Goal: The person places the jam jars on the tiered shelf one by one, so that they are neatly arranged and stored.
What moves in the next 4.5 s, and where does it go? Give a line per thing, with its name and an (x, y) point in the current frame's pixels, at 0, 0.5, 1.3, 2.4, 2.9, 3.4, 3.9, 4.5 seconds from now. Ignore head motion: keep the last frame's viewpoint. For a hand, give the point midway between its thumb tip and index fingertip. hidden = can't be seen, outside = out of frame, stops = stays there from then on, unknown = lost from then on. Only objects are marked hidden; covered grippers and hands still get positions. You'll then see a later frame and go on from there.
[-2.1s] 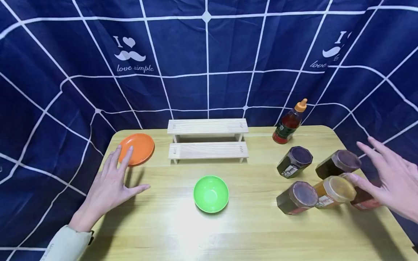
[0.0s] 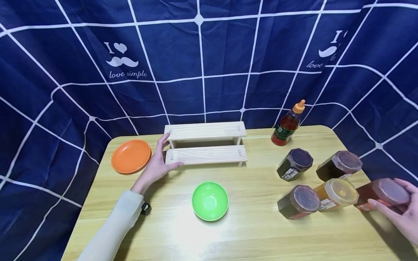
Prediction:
red jam jar with orange label: (381, 194) (382, 194) hidden hidden (369, 142) (335, 130) (292, 127) (258, 122)

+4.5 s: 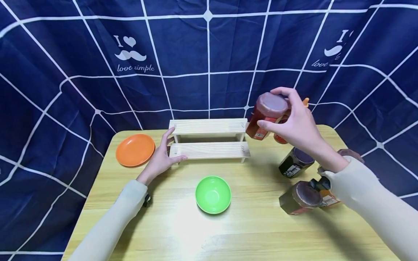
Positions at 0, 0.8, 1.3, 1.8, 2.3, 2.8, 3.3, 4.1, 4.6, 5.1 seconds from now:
red jam jar with orange label: (266, 116) (223, 115) (204, 115) (197, 115) stops
right hand: (273, 106) (226, 108) (207, 107) (200, 107) (200, 107) (200, 106) (201, 105) (226, 101) (262, 95) (309, 104)

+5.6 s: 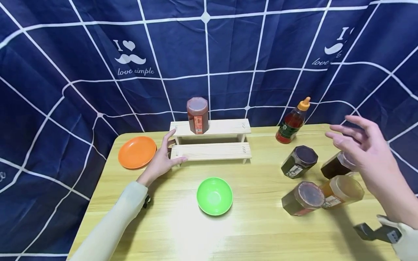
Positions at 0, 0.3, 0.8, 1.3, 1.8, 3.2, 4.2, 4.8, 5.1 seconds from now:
yellow jam jar: (341, 191) (341, 191) (341, 191) (341, 191) (343, 193) (350, 191) (360, 155) (321, 132) (303, 125)
right hand: (350, 129) (368, 146) (373, 170) (365, 183) (352, 189) (363, 186) (374, 146) (333, 122) (315, 114)

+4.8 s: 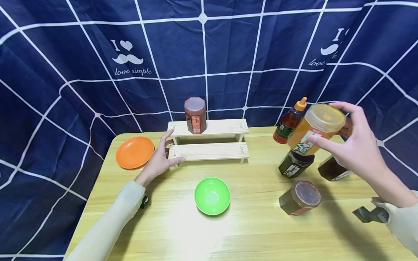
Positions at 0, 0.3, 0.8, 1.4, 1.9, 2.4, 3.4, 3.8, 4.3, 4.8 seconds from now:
yellow jam jar: (315, 130) (298, 122) (266, 114) (239, 113) (229, 115) (225, 114) stops
right hand: (329, 121) (311, 114) (276, 105) (245, 105) (235, 108) (232, 107) (231, 107) (231, 107) (232, 105) (248, 98)

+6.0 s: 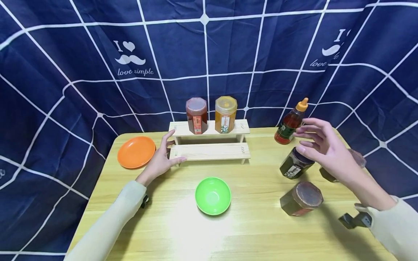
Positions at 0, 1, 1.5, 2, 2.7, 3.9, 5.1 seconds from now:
dark jam jar with pink label: (301, 199) (301, 199) (301, 199) (301, 199) (300, 197) (283, 185) (234, 152)
right hand: (309, 135) (323, 186) (316, 194) (314, 196) (312, 196) (293, 179) (241, 146)

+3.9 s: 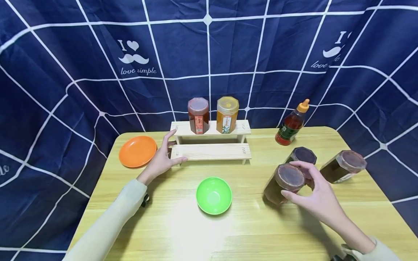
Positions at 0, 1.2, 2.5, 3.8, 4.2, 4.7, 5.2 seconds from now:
dark jam jar with pink label: (284, 184) (236, 151) (195, 145) (189, 143) stops
right hand: (294, 179) (243, 145) (198, 140) (196, 138) (194, 137) (198, 137) (210, 135)

